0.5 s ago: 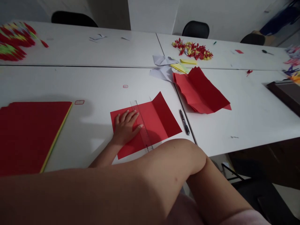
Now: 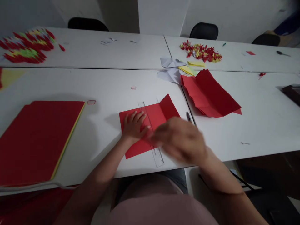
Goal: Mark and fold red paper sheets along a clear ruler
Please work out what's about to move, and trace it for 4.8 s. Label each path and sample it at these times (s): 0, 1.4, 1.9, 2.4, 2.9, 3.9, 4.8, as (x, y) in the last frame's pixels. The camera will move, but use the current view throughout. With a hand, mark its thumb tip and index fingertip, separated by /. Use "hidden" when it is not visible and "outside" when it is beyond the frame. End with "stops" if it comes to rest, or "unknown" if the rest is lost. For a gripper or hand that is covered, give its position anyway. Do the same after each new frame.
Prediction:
right hand: (172, 131)/(165, 130) (175, 124)/(168, 118) (172, 123)/(165, 118) (168, 122)/(164, 115) (158, 118)/(154, 110) (159, 118)/(155, 109) (159, 117)/(156, 109)

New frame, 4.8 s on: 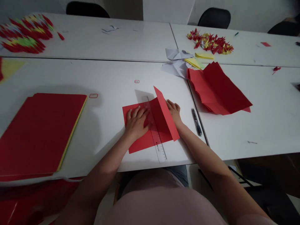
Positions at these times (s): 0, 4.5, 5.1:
right hand: (163, 112)/(159, 104) (174, 134)/(172, 127) (186, 129)/(186, 131)

